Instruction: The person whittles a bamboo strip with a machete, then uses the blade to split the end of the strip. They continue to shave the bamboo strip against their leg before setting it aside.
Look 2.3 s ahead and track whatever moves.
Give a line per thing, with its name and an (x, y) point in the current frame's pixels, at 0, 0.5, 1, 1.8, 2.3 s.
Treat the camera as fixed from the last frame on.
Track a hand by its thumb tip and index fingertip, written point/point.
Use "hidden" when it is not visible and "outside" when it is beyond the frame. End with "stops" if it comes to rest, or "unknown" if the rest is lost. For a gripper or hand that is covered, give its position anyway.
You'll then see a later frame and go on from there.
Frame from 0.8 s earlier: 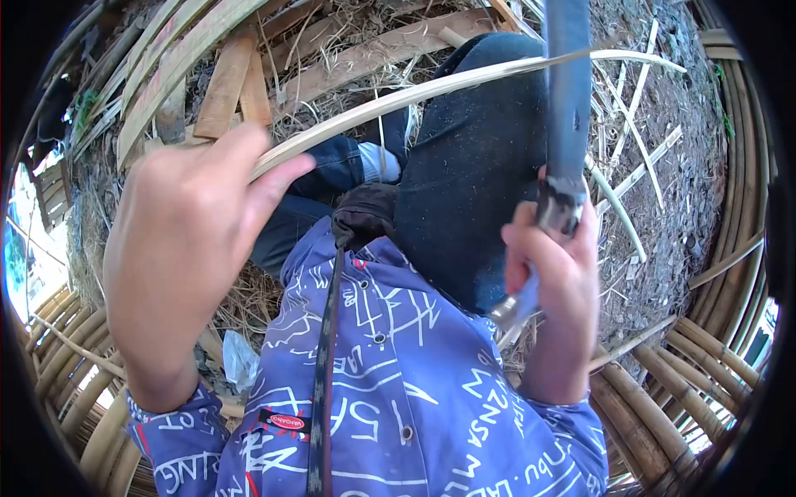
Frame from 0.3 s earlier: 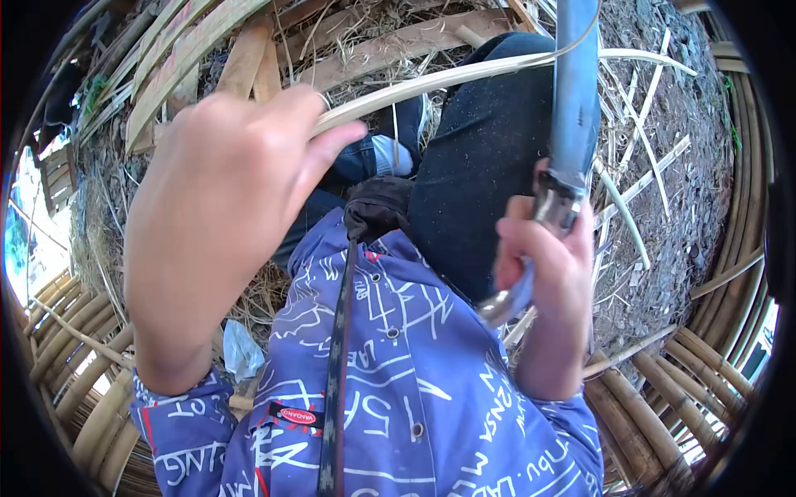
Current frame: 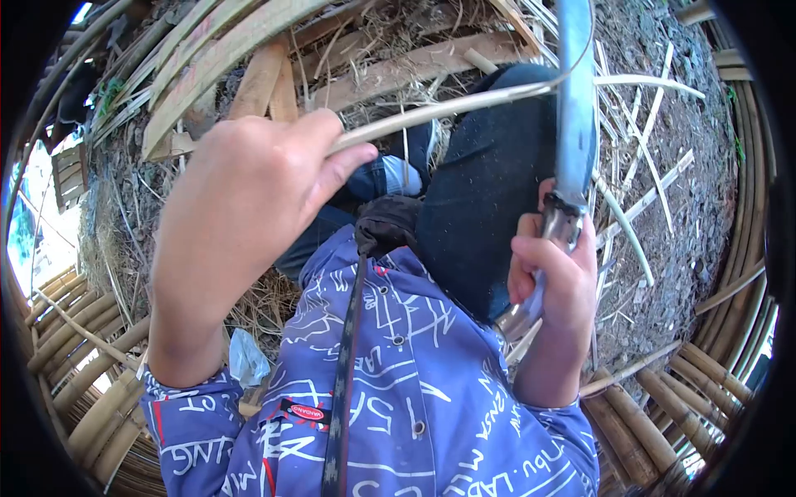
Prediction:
machete: (573, 155) (689, 194) (730, 179) (722, 180) hidden
long bamboo strip: (479, 101) (516, 104) (469, 108) outside hidden
left hand: (347, 147)/(300, 149) (322, 160)/(276, 151) (204, 86)/(152, 82) (549, 50)/outside (553, 182)/(574, 109)
right hand: (517, 239)/(535, 179) (616, 247)/(642, 222) (665, 218)/(695, 198) (673, 256)/(686, 259) (743, 278)/(745, 285)

